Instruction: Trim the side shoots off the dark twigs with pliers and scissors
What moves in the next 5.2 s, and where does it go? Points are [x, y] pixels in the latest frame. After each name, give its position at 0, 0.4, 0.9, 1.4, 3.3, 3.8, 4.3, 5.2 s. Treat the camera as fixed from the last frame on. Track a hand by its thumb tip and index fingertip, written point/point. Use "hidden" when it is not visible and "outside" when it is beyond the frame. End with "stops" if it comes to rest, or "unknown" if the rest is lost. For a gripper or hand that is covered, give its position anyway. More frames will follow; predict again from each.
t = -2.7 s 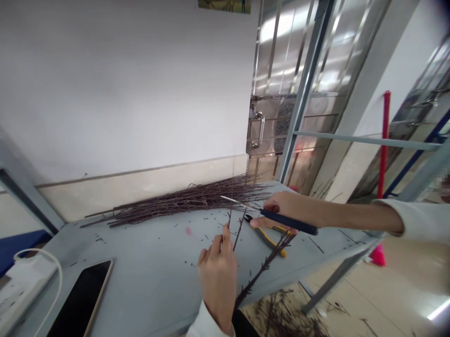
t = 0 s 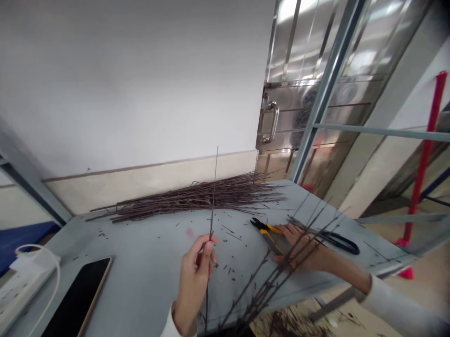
yellow-handled pliers: [271, 234] [265, 224] [243, 218] hidden [264, 221] [320, 235] [360, 245] [363, 241]
dark branched twig: [232, 300] [232, 288] [233, 287] [232, 290] [232, 299] [226, 304] [219, 315] [224, 310]
left hand: [212, 242]/[216, 246] [210, 243]/[217, 249] [209, 236]/[214, 246] [212, 236]/[217, 246] [208, 237]/[212, 244] [208, 236]/[211, 242] [192, 232]/[196, 235] [172, 234]/[173, 234]
right hand: [279, 255]/[269, 234] [267, 229]/[254, 222] [247, 228]/[236, 216] unknown

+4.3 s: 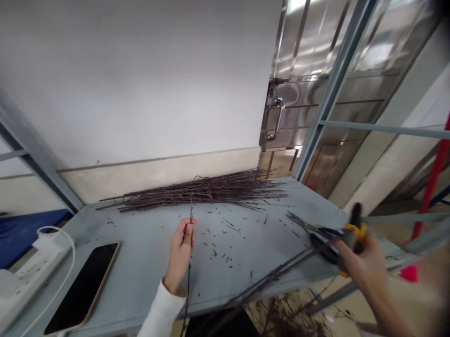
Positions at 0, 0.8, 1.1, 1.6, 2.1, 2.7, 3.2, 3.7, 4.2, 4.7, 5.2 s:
yellow-handled pliers: [353, 239] [358, 237] [307, 231] [275, 231] [272, 236] stops
dark branched twig: [214, 295] [221, 293] [219, 289] [216, 287] [215, 294] [210, 291] [213, 302] [225, 291] [212, 263] [214, 267] [216, 268]
left hand: [193, 221]/[196, 225] [174, 223]/[175, 224] [166, 222]/[167, 223] [171, 222]/[172, 223] [174, 221]/[177, 222] [173, 221]/[176, 223] [198, 227]/[201, 235] [225, 248]/[221, 233] [208, 228]/[207, 227] [192, 220]/[193, 223] [194, 221]/[195, 222]
right hand: [338, 235]/[343, 234] [347, 239]/[356, 233] [309, 242]/[309, 227] [269, 237]/[270, 226] [277, 253]/[270, 239] [273, 309]/[278, 287] [229, 317]/[220, 304] [233, 265]/[225, 276] [218, 226]/[213, 239] [333, 253]/[287, 229] [269, 286]/[249, 316]

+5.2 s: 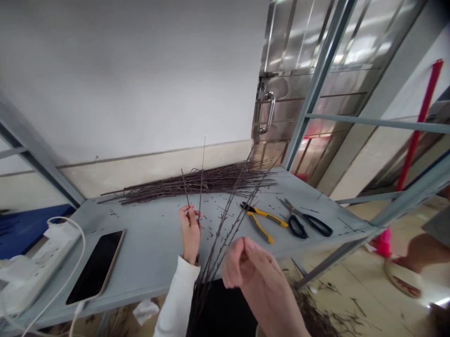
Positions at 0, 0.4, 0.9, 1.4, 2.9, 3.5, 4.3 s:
black-handled scissors: [301, 218] [301, 218] [301, 218] [301, 218] [302, 219] [311, 184] [246, 190]
dark branched twig: [212, 245] [206, 241] [207, 232] [208, 234] [214, 228] stops
left hand: [193, 207]/[193, 209] [187, 211]/[187, 212] [202, 214]/[202, 214] [206, 206]/[206, 207] [211, 202]/[211, 197] [210, 205]/[212, 201] [213, 207]/[214, 202]
right hand: [249, 241]/[234, 260] [273, 225]/[256, 236] [214, 223]/[216, 217] [216, 219]/[216, 220] [303, 224]/[312, 224] [297, 184]/[304, 186] [240, 192]/[249, 191]

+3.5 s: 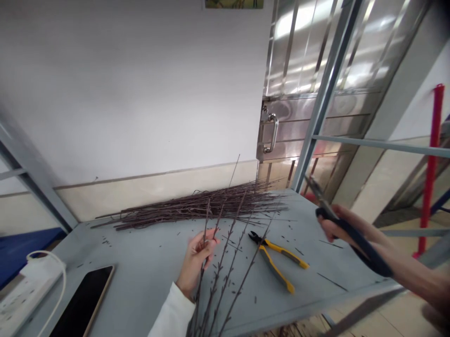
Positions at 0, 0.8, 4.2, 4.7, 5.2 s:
black-handled scissors: [341, 225] [258, 226] [269, 229] [271, 233] [278, 239]
dark branched twig: [218, 270] [219, 269] [225, 276] [225, 279] [233, 295]
left hand: [215, 240]/[217, 232] [219, 244]/[219, 235] [219, 244]/[220, 238] [221, 246]/[222, 241] [233, 253]/[233, 246]
right hand: [323, 223]/[329, 223] [251, 227]/[261, 226] [255, 239]/[273, 235] [256, 232]/[278, 231] unknown

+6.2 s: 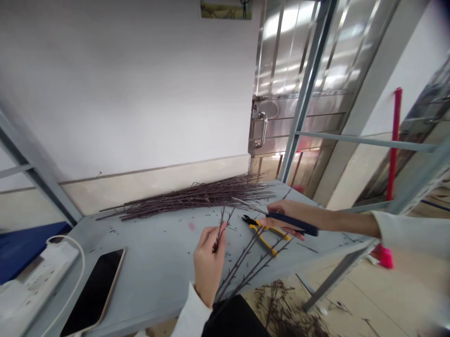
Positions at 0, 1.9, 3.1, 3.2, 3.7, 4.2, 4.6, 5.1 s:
black-handled scissors: [276, 215] hidden [306, 223] stops
yellow-handled pliers: [264, 231] [264, 231] [260, 218] [254, 211] [248, 211] stops
dark branched twig: [231, 270] [219, 253] [225, 261] [225, 262] [223, 262] stops
left hand: [223, 234]/[226, 226] [204, 224]/[203, 220] [215, 229]/[215, 226] [216, 229]/[216, 227] [214, 228]/[213, 228] [218, 230]/[216, 229] [219, 230]/[219, 229] [220, 233]/[219, 232]

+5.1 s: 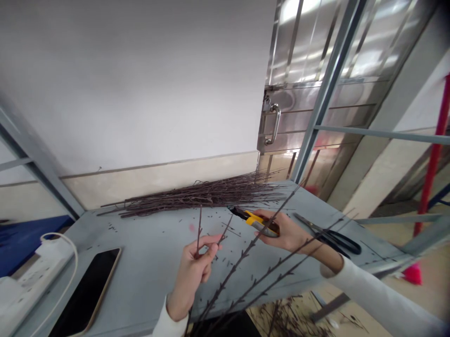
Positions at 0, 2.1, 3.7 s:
yellow-handled pliers: [256, 221] [256, 233] [305, 240]
left hand: [220, 243]/[220, 240] [219, 244]/[219, 241] [223, 255]/[220, 244]
right hand: [257, 236]/[250, 220] [258, 245]/[257, 235] [294, 246]/[300, 246]

